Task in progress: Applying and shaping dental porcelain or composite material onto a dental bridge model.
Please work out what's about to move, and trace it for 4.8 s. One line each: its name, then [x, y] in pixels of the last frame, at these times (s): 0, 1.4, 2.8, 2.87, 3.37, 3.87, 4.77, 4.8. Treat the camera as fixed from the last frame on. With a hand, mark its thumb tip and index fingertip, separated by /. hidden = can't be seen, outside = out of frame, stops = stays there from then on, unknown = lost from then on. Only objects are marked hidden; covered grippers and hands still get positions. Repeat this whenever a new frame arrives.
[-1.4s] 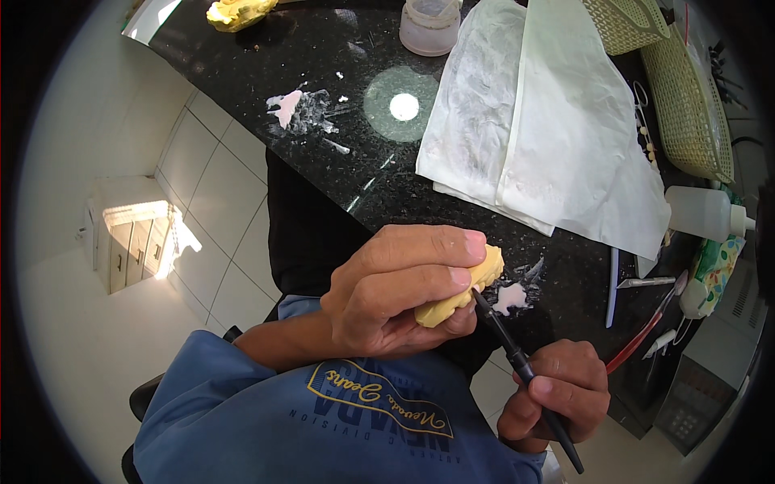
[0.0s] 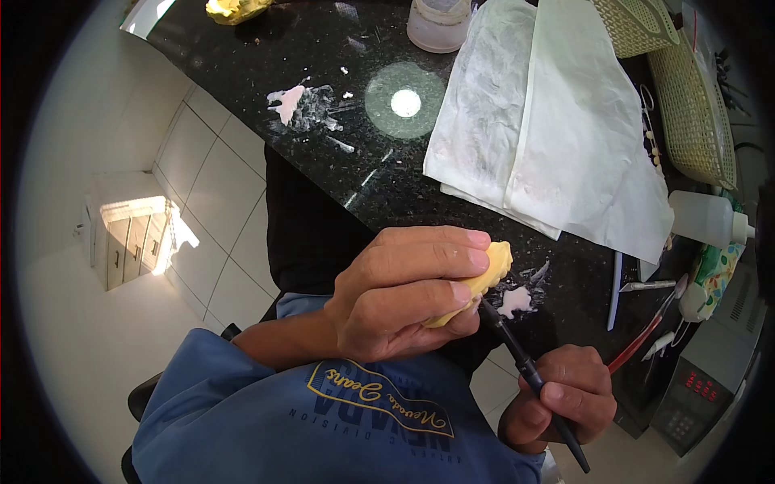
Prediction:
yellow dental model with porcelain tooth: [477, 282] [446, 224] [484, 236] [484, 237] [480, 245] [498, 226] stops
black brush: [532, 378] [593, 238] [594, 252] [594, 253] [574, 253] [607, 254] [609, 277] [615, 272]
folded white paper tissue: [581, 131] [578, 103] [540, 93] [540, 94] [541, 98] stops
left hand: [493, 311]/[456, 288] [459, 239]/[433, 198] [501, 251]/[487, 204] [500, 251]/[485, 204] [498, 252]/[483, 208] [493, 260]/[473, 222] [489, 269]/[464, 234] [488, 268]/[463, 234]
right hand: [519, 410]/[552, 388] [550, 223]/[561, 205] [507, 270]/[527, 227] [508, 269]/[532, 225] [493, 285]/[502, 238] [520, 264]/[546, 235] [516, 286]/[528, 248] [522, 280]/[542, 244]

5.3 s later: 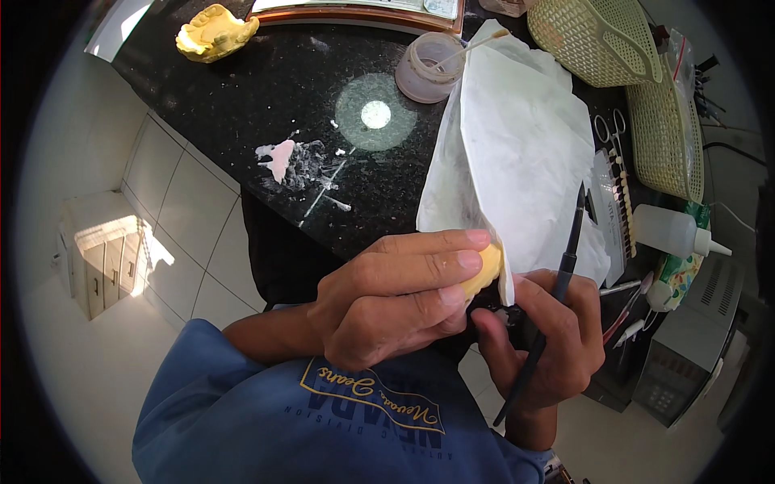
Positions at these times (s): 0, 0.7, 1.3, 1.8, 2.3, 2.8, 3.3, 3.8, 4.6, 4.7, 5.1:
yellow dental model with porcelain tooth: [482, 270] [459, 300] [436, 287] [432, 316] [448, 319] [501, 332] [487, 323] [436, 296] [500, 309] [503, 311] [509, 316]
black brush: [555, 302] [552, 307] [583, 291] [610, 302] [564, 386] [620, 367] [635, 339] [558, 187] [538, 188] stops
folded white paper tissue: [528, 160] [531, 170] [541, 175] stops
silver craft knife: [620, 287] [620, 287] [620, 287] [620, 287] [620, 287] [620, 287] [620, 287] [620, 287] [612, 302] [634, 316] [620, 434]
left hand: [477, 303]/[452, 286] [482, 297]/[469, 269] [438, 311]/[439, 253] [428, 351]/[440, 267] [444, 357]/[449, 286] [476, 346]/[497, 282] [473, 373]/[488, 279] [440, 347]/[437, 241] [491, 352]/[492, 280] [497, 356]/[496, 283] [508, 361]/[502, 288]
right hand: [474, 310]/[513, 276] [489, 316]/[510, 284] [551, 260]/[569, 251] [588, 263]/[584, 243] [469, 339]/[515, 322] [534, 322]/[561, 300] [634, 289]/[645, 242] [552, 217]/[565, 203] [624, 301]/[630, 298] [634, 305]/[642, 306] [612, 407]/[643, 387]

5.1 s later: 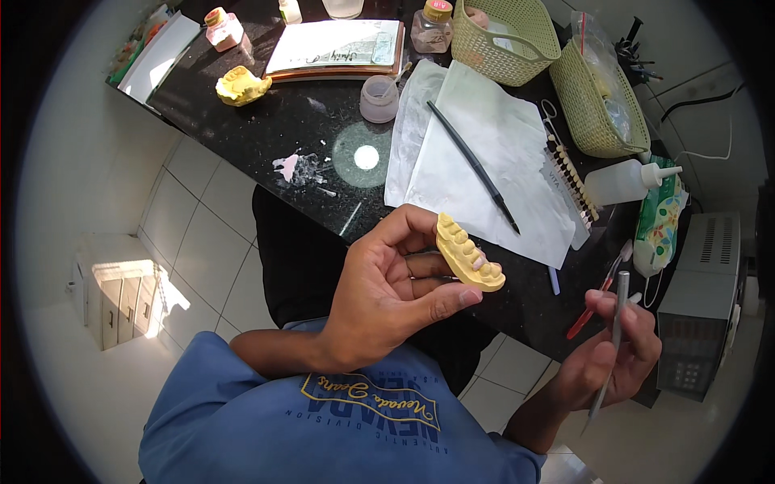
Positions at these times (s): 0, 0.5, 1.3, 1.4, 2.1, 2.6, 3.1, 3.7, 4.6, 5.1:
yellow dental model with porcelain tooth: [464, 255] [464, 251] [457, 262] [455, 264] [476, 285] [462, 293] [464, 316] [460, 323] [464, 320] [457, 322]
silver craft knife: [610, 348] [537, 320] [581, 361] [549, 372] [557, 315] [558, 352] [544, 394] [543, 393] [543, 385] [535, 388]
left hand: [472, 295]/[454, 235] [461, 275]/[441, 192] [458, 299]/[429, 205] [456, 301]/[428, 209] [451, 276]/[473, 259] [469, 321]/[471, 262] [469, 337]/[467, 296] [468, 343]/[459, 304] [466, 338]/[462, 305] [460, 340]/[453, 300]
right hand: [599, 336]/[628, 311] [498, 295]/[533, 272] [579, 402]/[576, 336] [541, 412]/[542, 360] [507, 290]/[546, 261] [516, 345]/[557, 315] [491, 372]/[534, 356] [479, 374]/[523, 354] [478, 370]/[519, 348] [481, 376]/[522, 355]

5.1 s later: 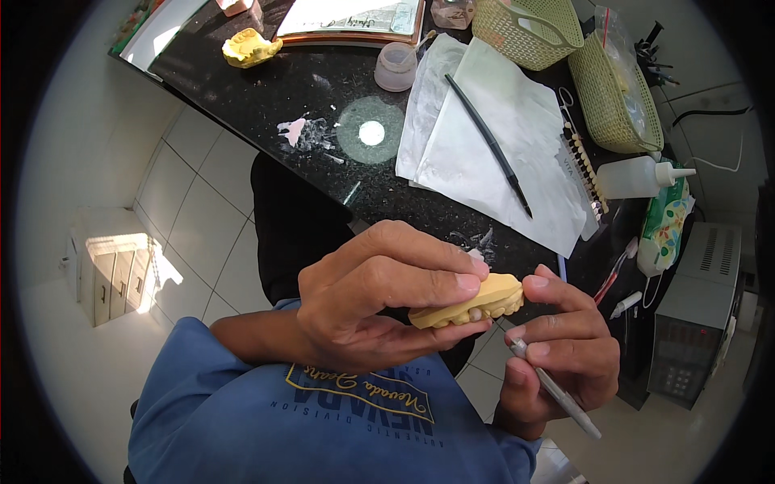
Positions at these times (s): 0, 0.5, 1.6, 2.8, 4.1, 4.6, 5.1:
yellow dental model with porcelain tooth: [472, 304] [472, 303] [461, 257] [493, 230] [480, 248] [476, 253] [476, 265]
silver craft knife: [546, 379] [548, 377] [521, 342] [610, 287] [515, 364] [517, 366] [518, 373]
left hand: [471, 324]/[474, 277] [474, 325]/[474, 282] [466, 284]/[449, 228] [487, 252]/[494, 204] [481, 287]/[457, 223] [480, 295]/[458, 228] [478, 306]/[467, 245]
right hand: [493, 363]/[538, 342] [495, 364]/[536, 341] [488, 321]/[526, 312] [668, 298]/[639, 201] [476, 339]/[515, 331] [482, 341]/[518, 335] [485, 346]/[519, 344]

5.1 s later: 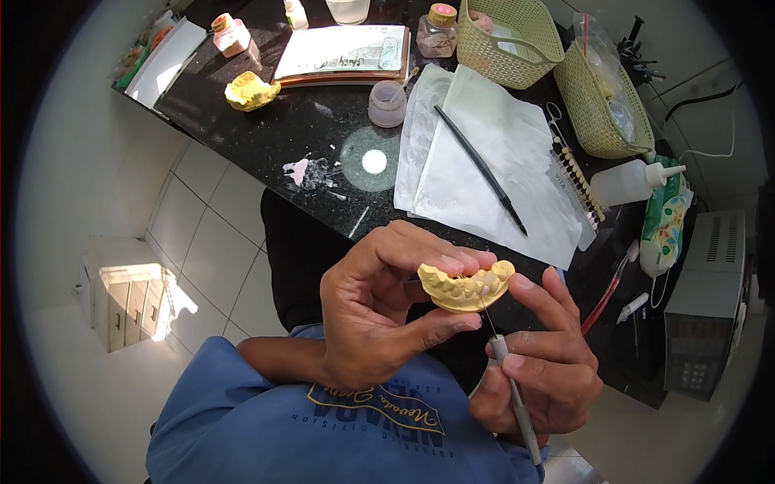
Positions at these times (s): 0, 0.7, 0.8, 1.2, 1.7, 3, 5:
yellow dental model with porcelain tooth: [465, 288] [463, 292] [458, 292] [470, 281] [481, 289] [488, 297] [489, 295]
silver craft knife: [511, 382] [510, 385] [504, 386] [575, 318] [552, 305] stops
left hand: [471, 324]/[454, 271] [471, 330]/[452, 273] [469, 331]/[449, 273] [462, 328]/[459, 260] [470, 336]/[480, 250] [471, 336]/[488, 261] [471, 324]/[488, 268]
right hand: [480, 360]/[510, 356] [475, 365]/[508, 361] [474, 364]/[507, 361] [555, 312]/[549, 279] [505, 307]/[498, 287] [501, 321]/[500, 306] [499, 315]/[500, 305]

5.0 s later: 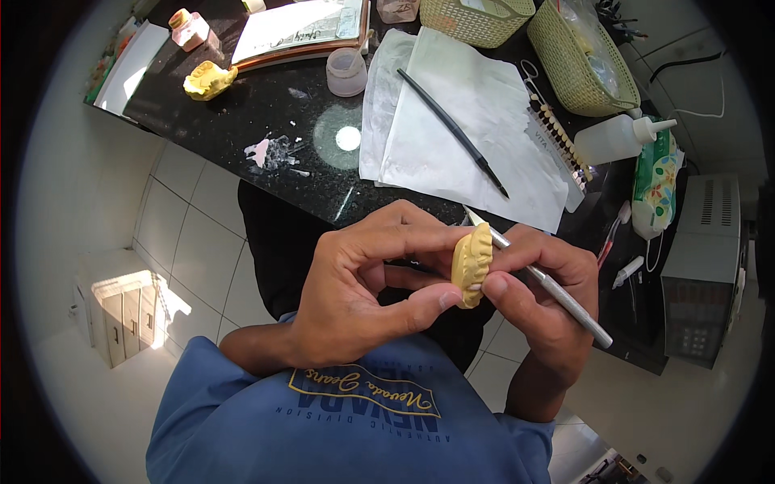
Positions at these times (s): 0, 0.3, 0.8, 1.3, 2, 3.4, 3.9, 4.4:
right hand: [483, 286]/[484, 275] [484, 280]/[486, 271] [483, 283]/[486, 270] [482, 276]/[484, 265] [482, 285]/[485, 271] [486, 270]/[482, 267] [484, 274]/[483, 271] [485, 280]/[484, 270]

